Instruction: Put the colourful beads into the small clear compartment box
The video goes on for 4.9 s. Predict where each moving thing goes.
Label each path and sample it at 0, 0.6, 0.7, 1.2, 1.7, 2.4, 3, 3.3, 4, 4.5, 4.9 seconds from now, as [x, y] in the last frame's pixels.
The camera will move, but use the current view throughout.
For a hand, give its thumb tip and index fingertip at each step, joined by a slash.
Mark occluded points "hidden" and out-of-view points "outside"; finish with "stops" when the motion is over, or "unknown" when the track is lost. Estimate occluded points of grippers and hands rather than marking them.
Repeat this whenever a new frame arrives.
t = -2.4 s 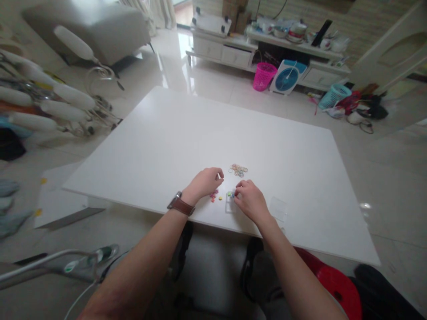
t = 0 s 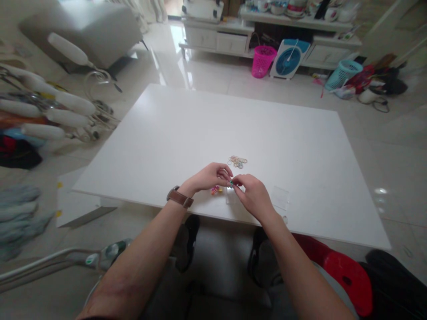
yellow bead: [221, 191] [221, 191] [221, 191] [221, 191] [221, 191] [221, 191] [220, 191] [223, 186] [228, 183] [232, 187] [231, 187]
left hand: [231, 186]/[232, 180] [232, 186]/[233, 180] [233, 185]/[234, 179] [233, 184]/[233, 176] [217, 177]/[220, 173] [211, 177]/[218, 175] [218, 190]/[221, 190] [219, 187]/[222, 187] [220, 184]/[226, 181] [212, 178]/[217, 177] [208, 182]/[213, 183]
right hand: [234, 185]/[231, 186] [233, 184]/[231, 183] [234, 183]/[233, 183] [235, 182]/[233, 183] [235, 186]/[234, 190] [233, 186]/[230, 188] [242, 181]/[241, 181] [238, 182]/[237, 182] [231, 184]/[231, 186] [235, 187]/[234, 191] [235, 188]/[234, 191]

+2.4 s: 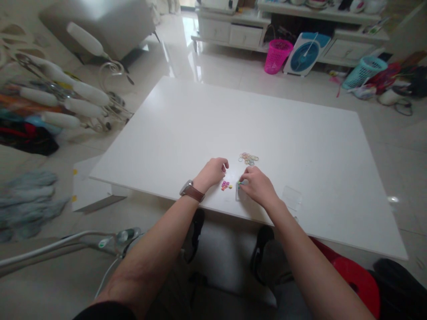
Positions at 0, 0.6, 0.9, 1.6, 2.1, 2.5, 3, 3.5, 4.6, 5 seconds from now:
yellow bead: [230, 187] [230, 186] [234, 182] [240, 179] [243, 183] [242, 183] [242, 185] [242, 185] hidden hidden
orange-red bead: hidden hidden hidden hidden hidden hidden hidden [225, 184] [240, 174] [243, 181]
left hand: [222, 173]/[228, 171] [228, 186]/[231, 186] [229, 183]/[233, 184] [231, 180]/[237, 177] [223, 173]/[228, 173] [218, 177]/[223, 178] [224, 184]/[224, 184] [224, 185]/[223, 186] [240, 175]/[240, 178] [234, 173]/[236, 175]
right hand: [243, 183]/[241, 184] [254, 179]/[252, 179] [250, 179]/[248, 179] [243, 181]/[243, 183] [246, 184]/[244, 188] [246, 185]/[244, 188] [248, 184]/[247, 186] [250, 182]/[249, 184] [240, 176]/[238, 177] [243, 181]/[244, 183]

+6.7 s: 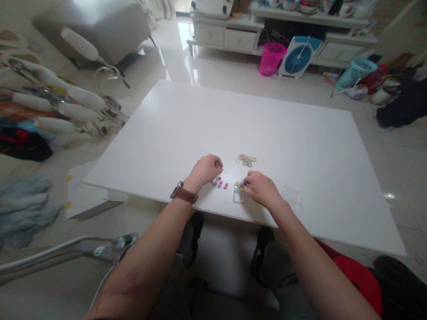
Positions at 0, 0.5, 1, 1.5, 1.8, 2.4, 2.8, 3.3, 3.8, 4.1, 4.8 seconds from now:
purple bead: hidden [219, 186] [219, 186] [223, 182] [223, 183] [235, 178] [239, 179] [242, 180] [240, 185] stops
left hand: [219, 171]/[222, 170] [208, 179]/[211, 178] [214, 183]/[219, 185] [221, 185]/[224, 184] [219, 183]/[223, 186] [233, 180]/[235, 176] [242, 180]/[241, 175] [237, 179]/[240, 175] [228, 172]/[232, 171] stops
right hand: [245, 186]/[244, 189] [244, 185]/[245, 191] [255, 181]/[254, 186] [253, 182]/[253, 187] [251, 183]/[251, 187] [247, 183]/[246, 184] [243, 181]/[240, 181] [243, 181]/[242, 184] [242, 185]/[243, 190] stops

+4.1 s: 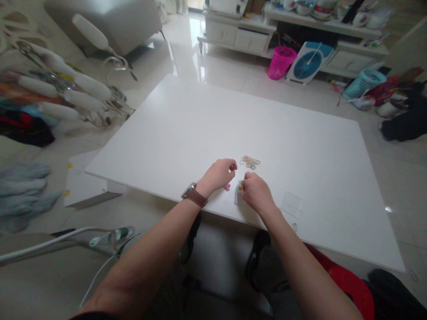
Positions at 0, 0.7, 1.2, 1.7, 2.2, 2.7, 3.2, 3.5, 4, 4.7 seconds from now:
left hand: [232, 172]/[237, 172] [233, 173]/[238, 174] [233, 174]/[237, 175] [233, 175]/[237, 175] [212, 167]/[217, 164] [199, 170]/[205, 164] [219, 182]/[228, 181] [224, 189]/[230, 186] [221, 187]/[227, 187] [228, 189]/[233, 189]
right hand: [246, 186]/[244, 190] [243, 187]/[244, 190] [242, 186]/[243, 189] [245, 186]/[245, 189] [254, 198]/[251, 189] [259, 206]/[253, 195] [258, 205]/[253, 195] [256, 205]/[251, 194] stops

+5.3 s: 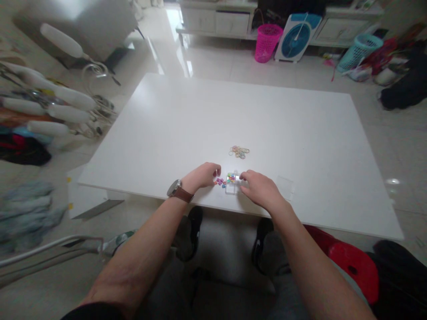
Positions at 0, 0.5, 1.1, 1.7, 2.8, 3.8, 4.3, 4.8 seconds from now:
magenta bead: [220, 182] [220, 182] [220, 179] [219, 174] [237, 176] [241, 184] [240, 182] [241, 187]
left hand: [212, 183]/[219, 178] [212, 181]/[221, 179] [216, 181]/[221, 182] [216, 176]/[221, 177] [240, 175]/[239, 176] [223, 166]/[224, 168] [218, 166]/[221, 167] [210, 179]/[220, 179]
right hand: [243, 185]/[241, 180] [243, 185]/[242, 181] [243, 186]/[243, 182] [242, 184]/[241, 181] [238, 178]/[238, 179] [244, 183]/[244, 188] stops

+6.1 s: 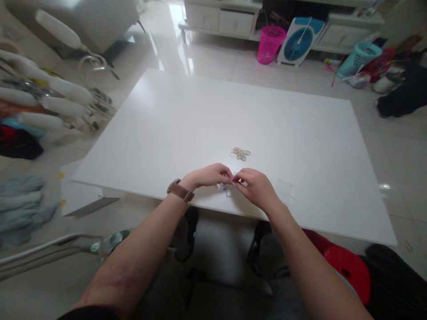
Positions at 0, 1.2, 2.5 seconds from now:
red bead: hidden [214, 181] [232, 175]
left hand: [231, 183]/[233, 184] [224, 166]/[228, 165] [232, 177]/[233, 171]

